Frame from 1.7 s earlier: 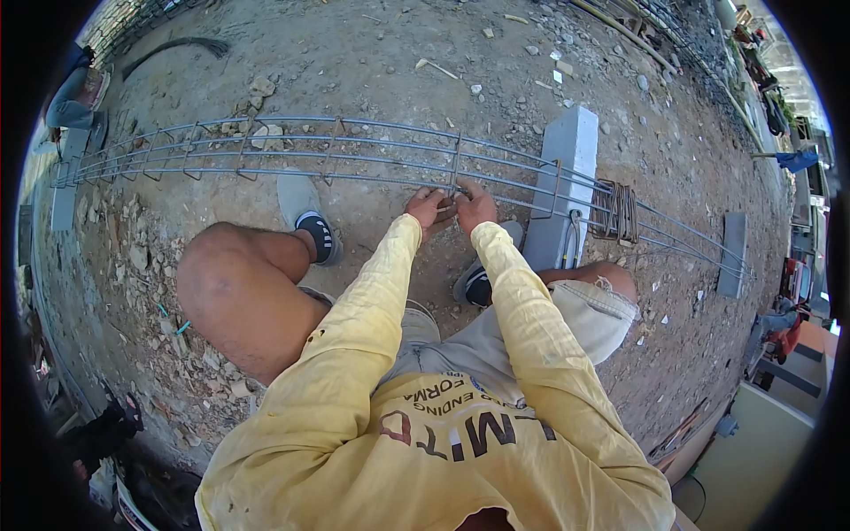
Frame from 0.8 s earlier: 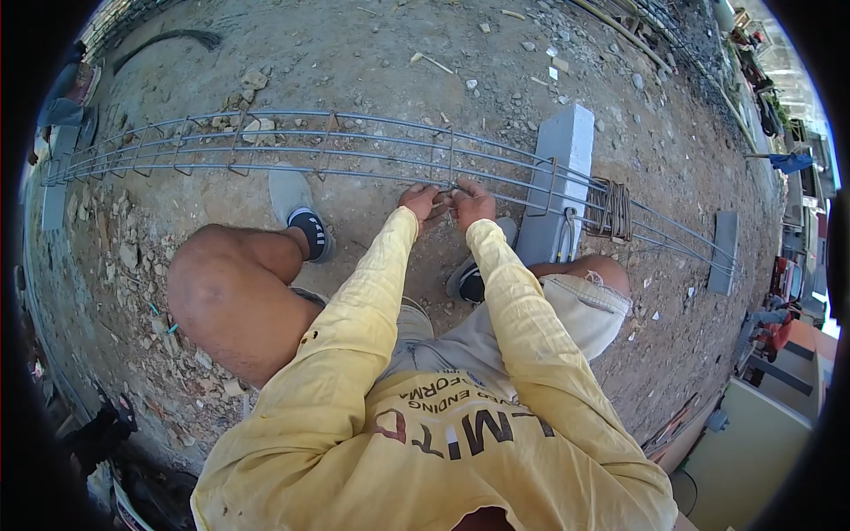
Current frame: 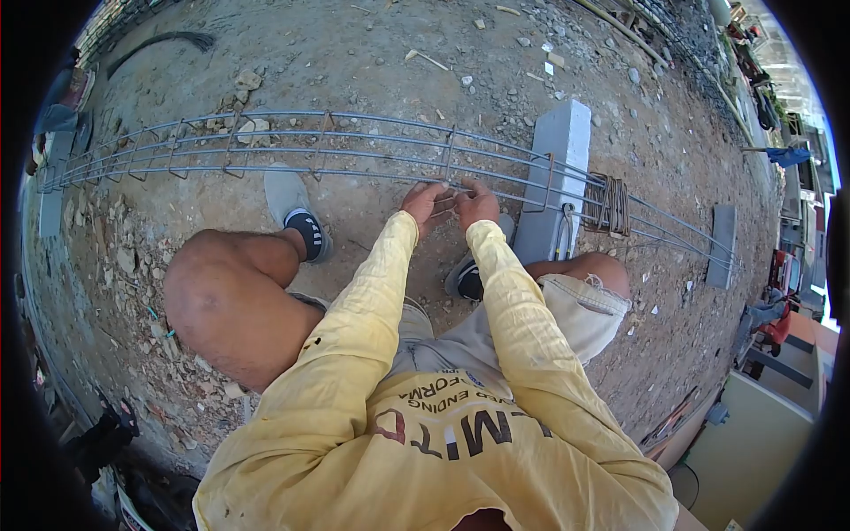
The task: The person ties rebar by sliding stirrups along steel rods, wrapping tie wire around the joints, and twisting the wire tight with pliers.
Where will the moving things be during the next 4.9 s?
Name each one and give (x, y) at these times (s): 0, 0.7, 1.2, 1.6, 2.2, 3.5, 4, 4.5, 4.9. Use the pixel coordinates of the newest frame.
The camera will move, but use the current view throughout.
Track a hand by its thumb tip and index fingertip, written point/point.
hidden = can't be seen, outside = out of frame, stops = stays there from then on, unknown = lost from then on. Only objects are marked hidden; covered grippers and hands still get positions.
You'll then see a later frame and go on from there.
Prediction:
thin piece of tie wire: (448, 191) (450, 189) (443, 186) (443, 187) (435, 185) (441, 198) (435, 191) (432, 209) (440, 198)
left hand: (444, 185)/(444, 185) (440, 175)/(445, 181) (438, 173)/(439, 180) (428, 188)/(431, 185) (423, 193)/(423, 184) (430, 186)/(431, 194) (438, 212)/(429, 205) (429, 185)/(422, 199) (429, 188)/(418, 187)
right hand: (461, 196)/(464, 183) (463, 188)/(463, 183) (455, 185)/(455, 180) (453, 186)/(451, 180) (447, 184)/(447, 178) (436, 202)/(433, 207) (421, 200)/(412, 202) (418, 215)/(412, 221) (464, 229)/(465, 231)

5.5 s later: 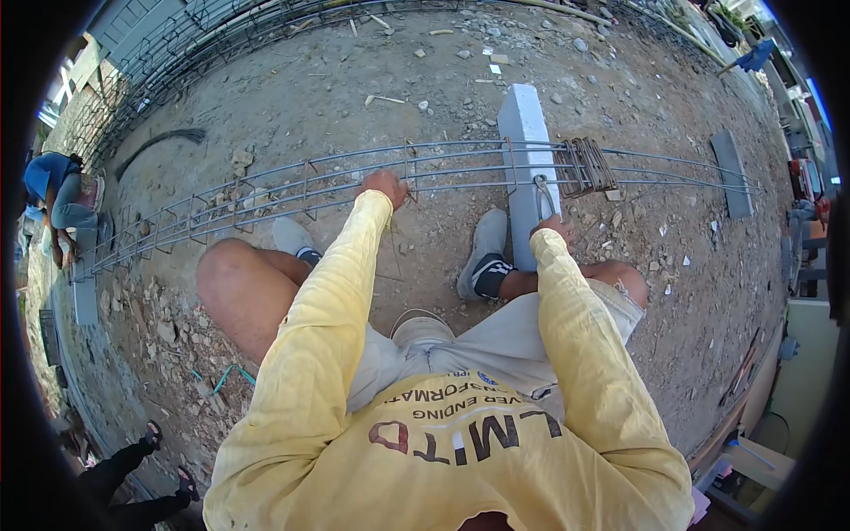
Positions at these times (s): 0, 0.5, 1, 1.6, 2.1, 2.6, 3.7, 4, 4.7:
long-handled steel pliers: (545, 202) (513, 183) (431, 223) (428, 228) (425, 228) (422, 235) (428, 230) (427, 235) (436, 228)
right hand: (547, 228)/(555, 223) (497, 209)/(498, 203) (432, 253)/(433, 243) (432, 254)/(432, 239) (428, 254)/(432, 239) (403, 252)/(418, 255) (432, 246)/(439, 259) (438, 238)/(432, 261) (439, 250)/(461, 237)

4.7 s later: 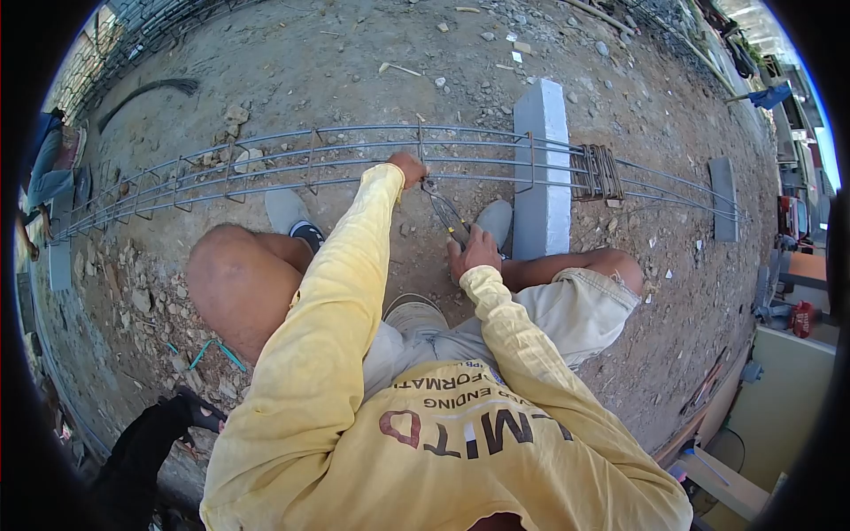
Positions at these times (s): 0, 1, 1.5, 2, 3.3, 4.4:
long-handled steel pliers: (449, 216) (441, 217) (443, 223) (443, 227) (435, 209) (433, 206)
left hand: (425, 170)/(415, 175) (426, 169)/(416, 173) (411, 143)/(402, 151) (447, 191)/(450, 204) (436, 197)/(435, 213) (454, 199)/(438, 217)
right hand: (453, 242)/(476, 231) (434, 241)/(450, 265) (440, 233)/(442, 259) (441, 236)/(435, 258) (429, 250)/(439, 245) (432, 258)/(444, 257)

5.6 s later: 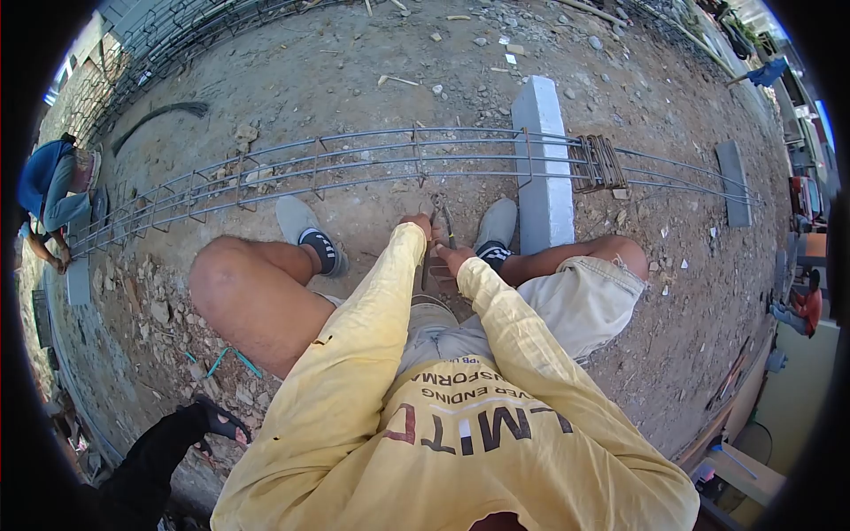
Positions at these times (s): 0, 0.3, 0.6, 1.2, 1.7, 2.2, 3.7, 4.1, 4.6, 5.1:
long-handled steel pliers: (444, 228) (490, 207) (552, 157) (557, 177) stops
thin piece of tie wire: (428, 246) (443, 232) (426, 195) (447, 189) (473, 150) (494, 112) hidden hidden hidden hidden
left hand: (427, 212)/(436, 220) (430, 198)/(442, 199) (422, 195)/(434, 195) (429, 172)/(438, 166) (454, 148)/(455, 153) (408, 138)/(407, 125) (423, 129)/(423, 123) stops
right hand: (440, 244)/(439, 246) (476, 216)/(483, 206) (539, 179)/(561, 170) (451, 207)/(456, 196) (493, 153)/(496, 151) (504, 113)/(506, 113) (500, 140)/(505, 145) (485, 171)/(490, 173) (488, 173)/(491, 177) (482, 164)/(488, 167)

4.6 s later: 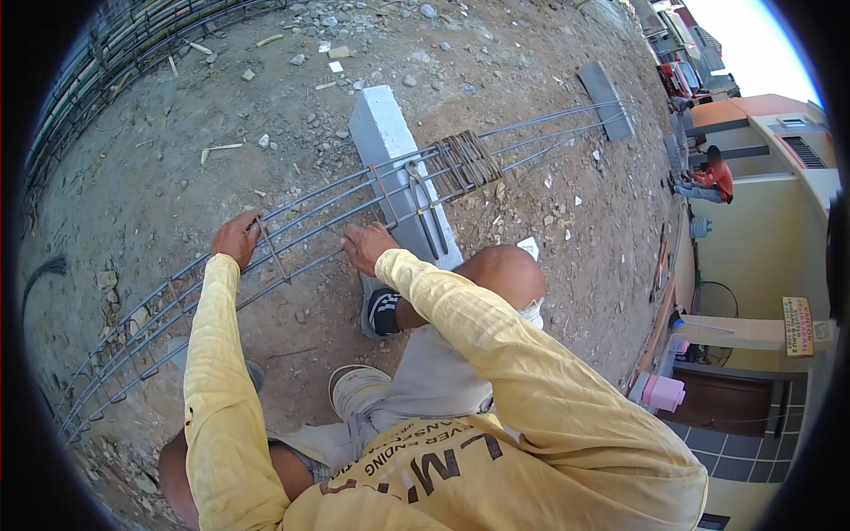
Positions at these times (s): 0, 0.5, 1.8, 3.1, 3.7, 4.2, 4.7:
left hand: (258, 225)/(260, 213) (258, 228)/(256, 220) (262, 208)/(258, 219) (253, 234)/(247, 225) (262, 233)/(253, 236) (254, 229)/(255, 224) (251, 232)/(250, 224)
right hand: (347, 243)/(352, 242) (337, 241)/(345, 236) (267, 233)/(280, 234) (262, 229)/(279, 223) (261, 230)/(282, 221) (262, 231)/(281, 223) (280, 219)/(289, 213)

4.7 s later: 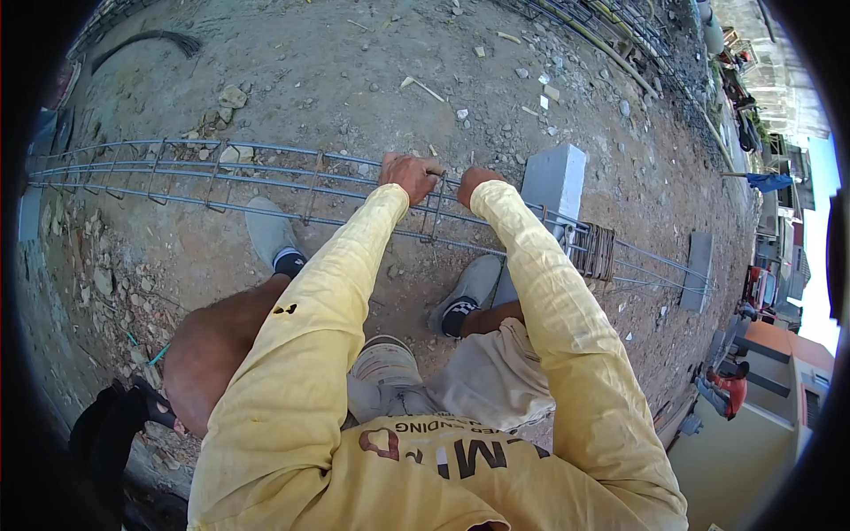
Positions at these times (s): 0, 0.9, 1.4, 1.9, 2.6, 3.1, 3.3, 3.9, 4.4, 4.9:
long-handled steel pliers: (568, 242) (568, 242) (568, 242) (568, 242) (567, 255) (584, 222) (541, 169) (453, 125) (440, 131) (446, 137)
right hand: (466, 191)/(471, 192) (460, 180)/(466, 173) (452, 162)/(464, 160) (545, 188)/(547, 188) (544, 278)/(558, 272) (580, 241)/(586, 246) (559, 205)/(566, 200) (511, 141)/(496, 144) (502, 136)/(493, 140) (500, 128)/(498, 123)

